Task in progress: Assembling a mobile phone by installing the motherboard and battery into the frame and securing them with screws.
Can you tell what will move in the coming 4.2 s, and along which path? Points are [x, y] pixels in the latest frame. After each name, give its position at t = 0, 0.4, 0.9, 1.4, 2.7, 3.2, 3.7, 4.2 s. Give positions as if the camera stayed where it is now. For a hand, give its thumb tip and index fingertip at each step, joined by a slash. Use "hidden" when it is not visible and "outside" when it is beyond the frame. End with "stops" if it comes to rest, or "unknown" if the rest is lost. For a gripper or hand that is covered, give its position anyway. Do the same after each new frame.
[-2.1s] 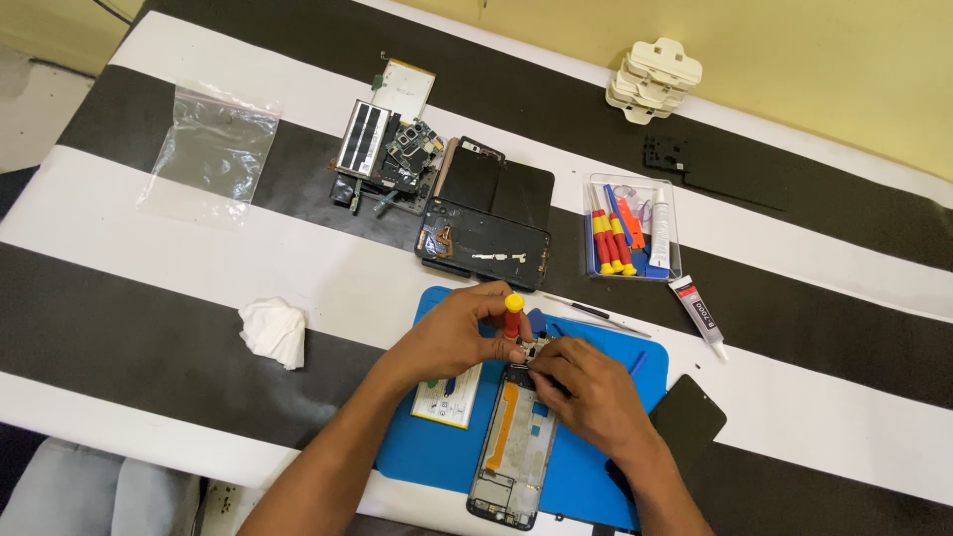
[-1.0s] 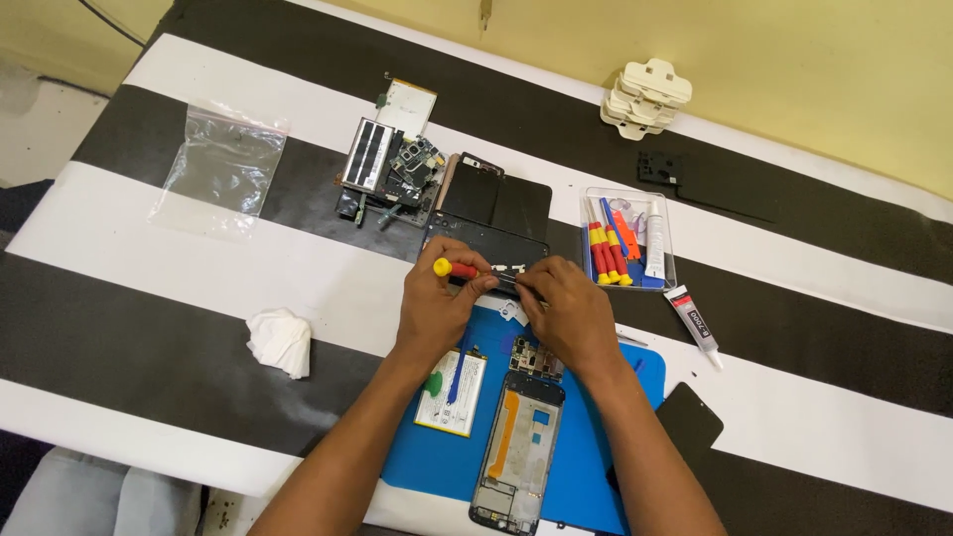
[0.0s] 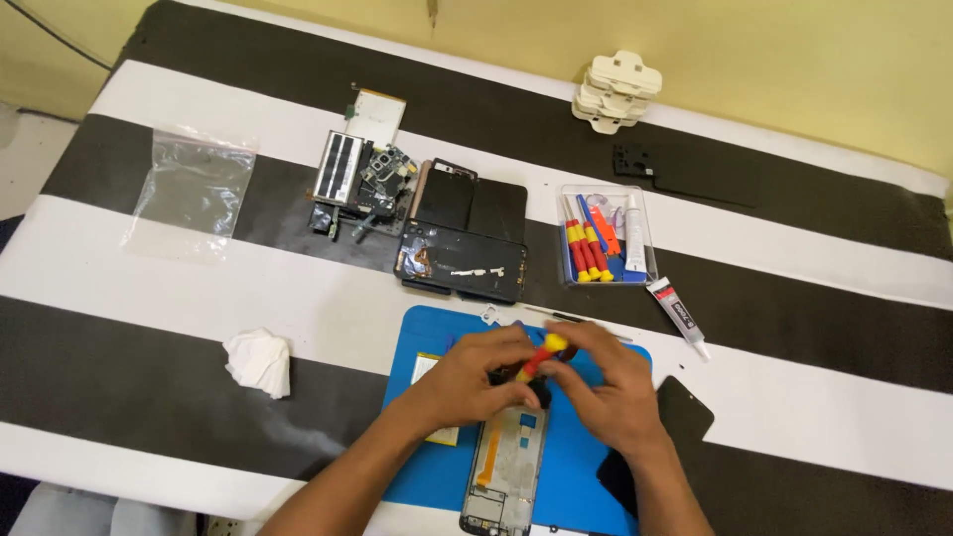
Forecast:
red and yellow screwdriver: [539, 359] [607, 337] [555, 351] [548, 350] [529, 374] stops
metal tweezers: [596, 376] [611, 394] hidden hidden [638, 413] stops
left hand: [542, 393]/[554, 364] [510, 346]/[524, 331] [522, 363]/[529, 352] [526, 367]/[534, 356] [532, 388]/[525, 359] [531, 365]/[549, 341] [535, 389]/[553, 305] [534, 381]/[552, 349]
right hand: [552, 362]/[557, 322] [621, 339]/[630, 303] [561, 352]/[573, 314] [560, 344]/[569, 314] [533, 378]/[523, 360] [545, 369]/[539, 348] [541, 368]/[537, 349] [536, 367]/[528, 354]

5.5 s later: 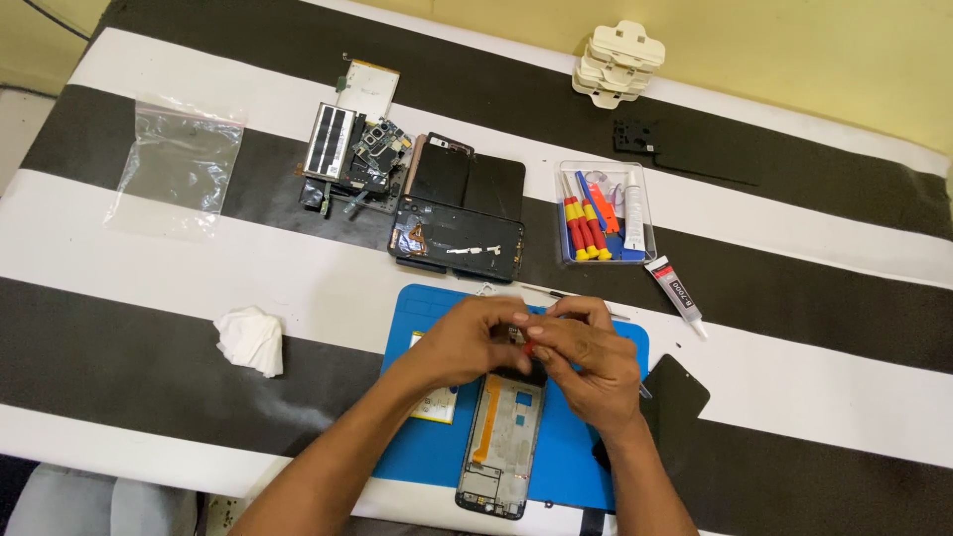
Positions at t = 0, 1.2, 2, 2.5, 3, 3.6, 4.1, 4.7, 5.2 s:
red and yellow screwdriver: [529, 347] [526, 345] [521, 341] [515, 325] stops
metal tweezers: [643, 389] [645, 390] [583, 351] hidden hidden hidden hidden hidden hidden
small phone motherboard: [517, 337] hidden [534, 344] stops
left hand: [536, 367]/[541, 345] [545, 375]/[543, 349] [528, 366]/[518, 346] [535, 363]/[508, 335] stops
right hand: [535, 344]/[528, 328] [532, 345]/[524, 327] [583, 364]/[580, 347] [540, 371]/[534, 357] stops

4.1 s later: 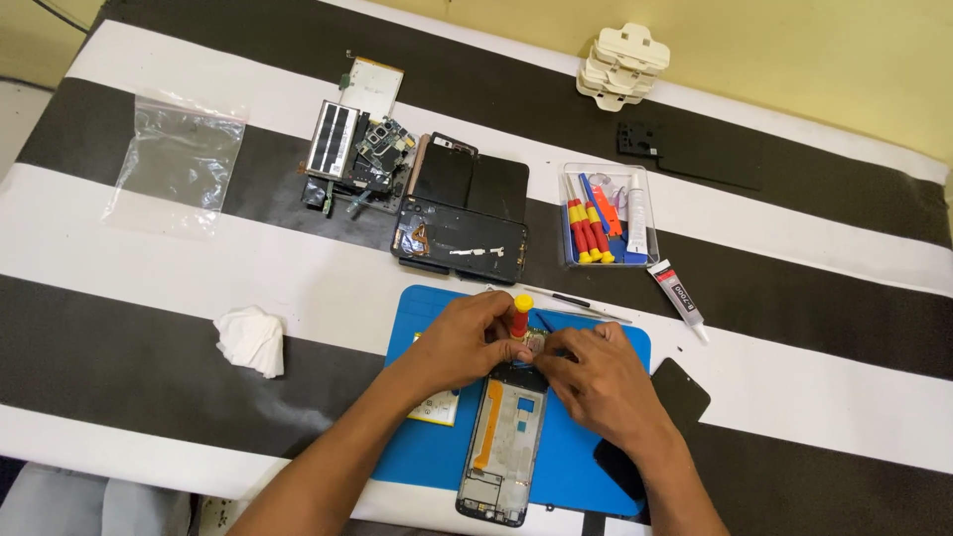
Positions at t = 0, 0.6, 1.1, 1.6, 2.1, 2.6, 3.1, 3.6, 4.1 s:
right hand: [543, 371]/[532, 363] [547, 368]/[530, 359] [544, 373]/[529, 358] [542, 354]/[549, 371] [544, 349]/[545, 364] [537, 351]/[545, 365] [539, 354]/[544, 365] [538, 362]/[539, 363] [536, 365]/[538, 368]

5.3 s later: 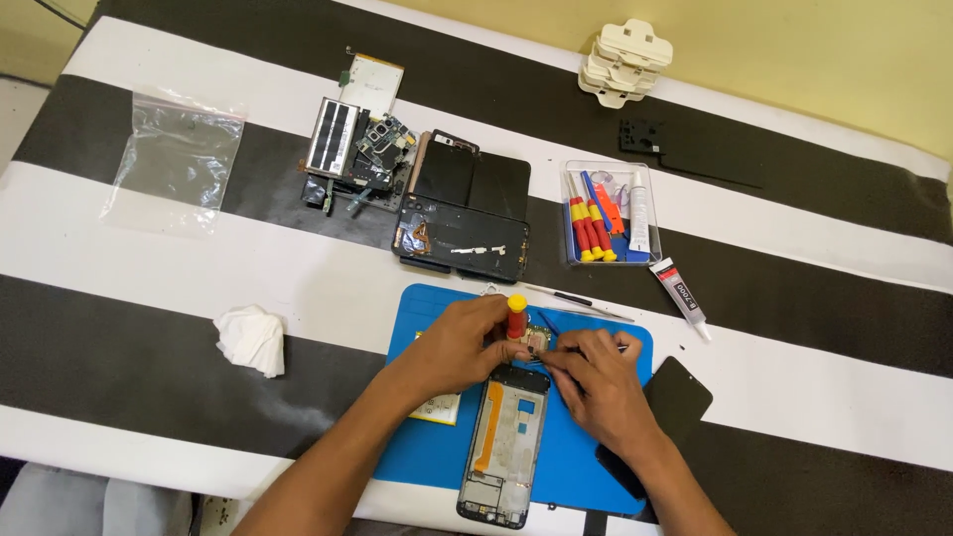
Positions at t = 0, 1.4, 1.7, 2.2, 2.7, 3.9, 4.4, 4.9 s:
red and yellow screwdriver: [515, 322] [438, 263] [505, 320] [497, 329] [506, 326] [508, 320] [507, 342] [507, 346]
metal tweezers: hidden [537, 285] [581, 343] [567, 358] [565, 356] [595, 367] stops
left hand: [533, 351]/[509, 338] [471, 268]/[458, 257] [530, 338]/[517, 319] [518, 351]/[521, 308] [524, 354]/[528, 315] [528, 348]/[530, 317] [527, 363]/[531, 333] [521, 367]/[525, 338]
right hand: [550, 370]/[542, 353] [544, 278]/[536, 266] [584, 352]/[582, 332] [562, 365]/[559, 342] [567, 365]/[566, 343] [728, 406]/[724, 378] [492, 292]/[498, 211] [494, 287]/[499, 205]

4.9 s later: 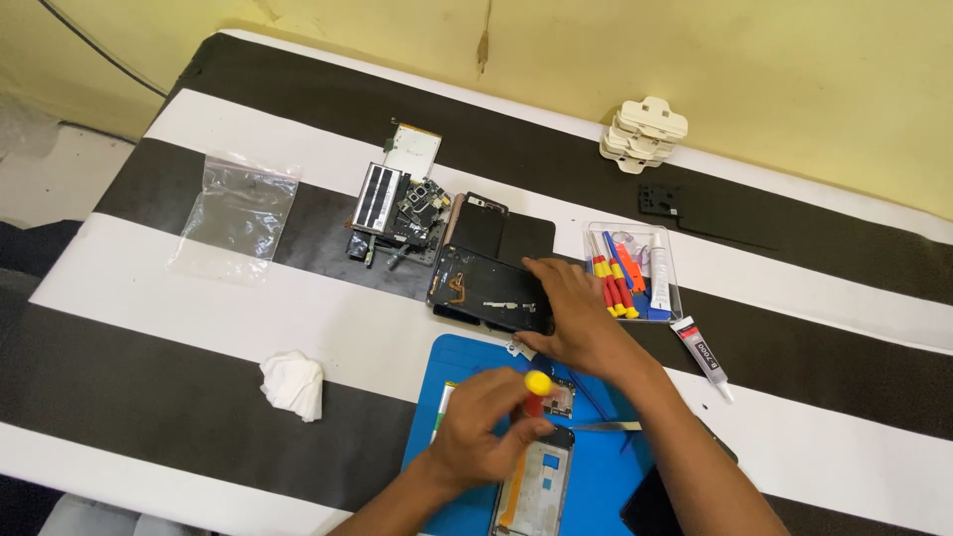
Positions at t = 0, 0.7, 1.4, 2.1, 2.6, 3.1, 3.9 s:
red and yellow screwdriver: [533, 402] [418, 334] [434, 335] [453, 338] [461, 339] [474, 350] [487, 346]
dark phone back cover with white marks and orange cable: [493, 292] [508, 441] [516, 438] stops
black phone display panel: [478, 229] [478, 229] [464, 253] [531, 148] [524, 147] [517, 155] [517, 155]
black smartphone: [527, 240] [527, 240] [527, 240] [527, 240] [527, 240] [511, 265] [535, 254]
left hand: [547, 424]/[550, 395] [439, 351]/[449, 327] [455, 349]/[463, 328] [472, 352]/[479, 335] [480, 355]/[488, 337] [491, 367]/[500, 344] [502, 368]/[509, 342]
right hand: [516, 339]/[523, 263] [537, 503]/[539, 408] [474, 263]/[492, 181] [567, 141]/[577, 148] [552, 144]/[593, 154] [502, 238]/[535, 194] [528, 274]/[530, 233]

